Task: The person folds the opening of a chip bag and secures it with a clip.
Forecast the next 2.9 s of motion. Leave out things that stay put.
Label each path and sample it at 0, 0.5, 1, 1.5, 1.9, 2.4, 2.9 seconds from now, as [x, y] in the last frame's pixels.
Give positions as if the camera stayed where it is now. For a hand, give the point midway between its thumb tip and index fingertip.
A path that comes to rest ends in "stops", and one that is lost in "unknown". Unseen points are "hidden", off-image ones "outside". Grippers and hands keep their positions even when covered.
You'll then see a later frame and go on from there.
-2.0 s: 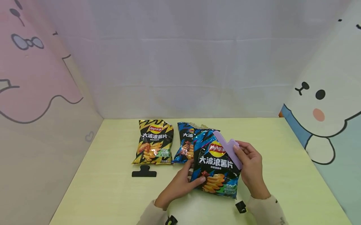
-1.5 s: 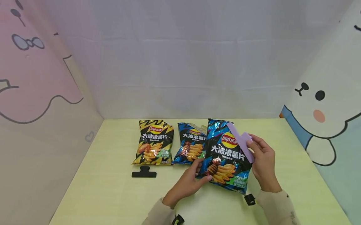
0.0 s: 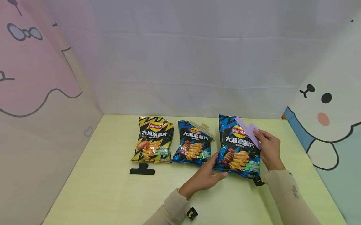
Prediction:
left hand: [222, 162] [226, 164] [231, 163] unknown

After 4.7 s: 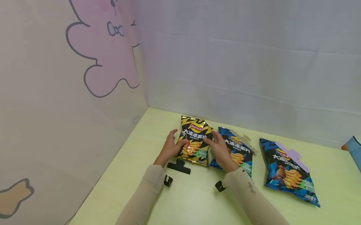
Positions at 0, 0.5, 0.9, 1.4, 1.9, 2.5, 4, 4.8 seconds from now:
yellow and black chip bag: [195, 141] [196, 141] [195, 141] [194, 141] [192, 139] [193, 136] [223, 167] [221, 179]
left hand: [181, 134] [185, 136] [183, 137] [184, 137] [183, 135] [184, 134] [209, 163] [210, 171]
right hand: [208, 135] [209, 139] [207, 141] [205, 141] [203, 140] [208, 138] [240, 174] [239, 177]

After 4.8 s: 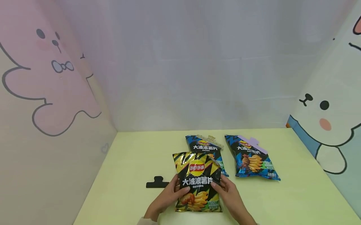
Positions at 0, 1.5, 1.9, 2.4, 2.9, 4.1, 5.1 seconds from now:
left hand: [186, 177] [203, 155] [202, 156] [203, 159] [204, 159] [167, 155] [155, 181]
right hand: [213, 175] [219, 166] [220, 166] [211, 164] [211, 165] [212, 166] [213, 168]

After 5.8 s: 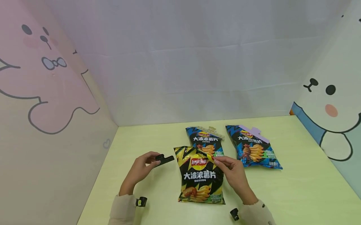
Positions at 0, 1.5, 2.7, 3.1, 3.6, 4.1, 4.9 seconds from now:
black bag clip: [163, 161] [182, 140] [189, 144] [193, 148] [199, 150] [205, 153] [205, 153]
left hand: [160, 159] [184, 137] [190, 142] [194, 146] [197, 147] [204, 150] [205, 145]

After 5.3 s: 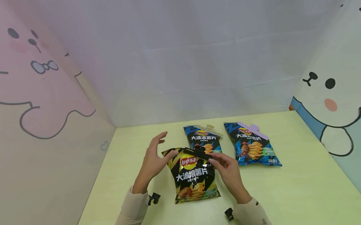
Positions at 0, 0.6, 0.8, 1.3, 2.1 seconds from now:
left hand: [172, 142] [180, 177] [184, 183] [183, 183] unknown

